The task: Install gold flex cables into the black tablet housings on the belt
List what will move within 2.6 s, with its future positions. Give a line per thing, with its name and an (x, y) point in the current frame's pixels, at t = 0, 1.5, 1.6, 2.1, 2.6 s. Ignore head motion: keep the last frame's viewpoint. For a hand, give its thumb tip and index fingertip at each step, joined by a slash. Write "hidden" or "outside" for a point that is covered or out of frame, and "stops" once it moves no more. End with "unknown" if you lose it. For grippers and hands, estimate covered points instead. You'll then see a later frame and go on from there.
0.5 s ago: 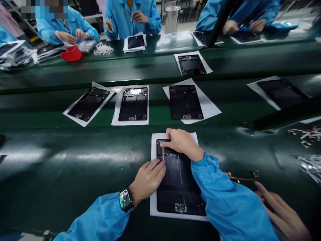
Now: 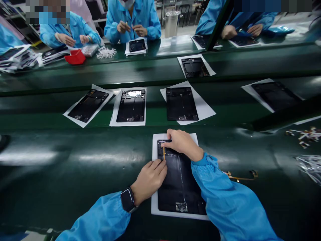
gold flex cable: (164, 153) (162, 158) (162, 157) stops
left hand: (164, 171)/(167, 167) (158, 182)/(160, 164) (157, 183)/(158, 163) (159, 184)/(158, 163) (159, 184)/(158, 162)
right hand: (163, 144)/(170, 140) (169, 170)/(166, 169) (167, 170)/(165, 170) (163, 172)/(161, 174) (163, 174)/(161, 173)

